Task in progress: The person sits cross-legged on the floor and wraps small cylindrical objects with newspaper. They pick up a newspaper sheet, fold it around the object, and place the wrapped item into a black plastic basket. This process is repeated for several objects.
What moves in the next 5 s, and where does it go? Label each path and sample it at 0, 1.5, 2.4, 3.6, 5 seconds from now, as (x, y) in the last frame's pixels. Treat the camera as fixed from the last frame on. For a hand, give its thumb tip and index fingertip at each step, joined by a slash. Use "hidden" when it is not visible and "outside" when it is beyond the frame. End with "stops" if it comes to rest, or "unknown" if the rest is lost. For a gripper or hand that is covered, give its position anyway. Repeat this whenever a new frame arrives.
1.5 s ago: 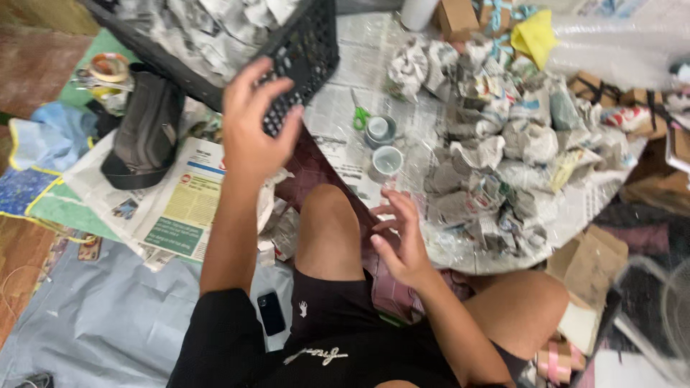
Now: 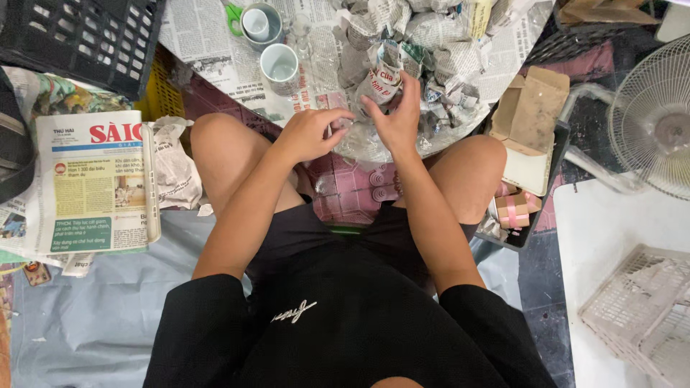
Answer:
newspaper wrapping sheet: (383, 82) (406, 109) (418, 115) (407, 97) (415, 103)
left hand: (345, 134)/(352, 117) (337, 116)/(337, 85) (355, 142)/(362, 133) (367, 144)/(352, 114) (348, 119)/(356, 107)
right hand: (365, 100)/(400, 70) (442, 106)/(436, 85) (448, 101)/(423, 78) (431, 94)/(402, 81) (468, 101)/(432, 85)

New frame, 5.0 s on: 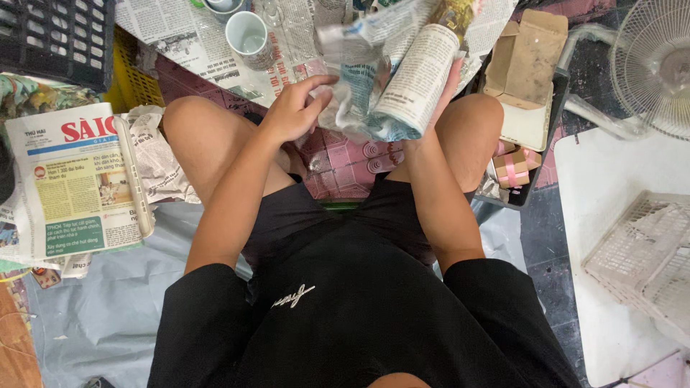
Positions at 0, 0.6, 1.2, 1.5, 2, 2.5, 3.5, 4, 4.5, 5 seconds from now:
newspaper wrapping sheet: (397, 70) (363, 72) (369, 66) (375, 64) (358, 54) (358, 56) (318, 55) (321, 57) (309, 170) (278, 169)
tall clear glass: hidden hidden hidden hidden (404, 72) (415, 83) (377, 110) (321, 127) (134, 37) hidden
left hand: (327, 95)/(336, 82) (314, 78)/(321, 78) (312, 79)/(312, 79) (315, 74)/(319, 76) (303, 77)/(308, 75) (309, 101)/(314, 95) (375, 158)/(353, 100) (296, 162)/(287, 101) (136, 36)/outside outside
right hand: (458, 62)/(416, 47) (416, 65)/(386, 58) (429, 61)/(399, 49) (431, 59)/(396, 47) (433, 58)/(404, 46) (445, 63)/(411, 47) (421, 94)/(381, 88) (428, 96)/(426, 88) (391, 139)/(381, 122) (336, 139)/(320, 134)

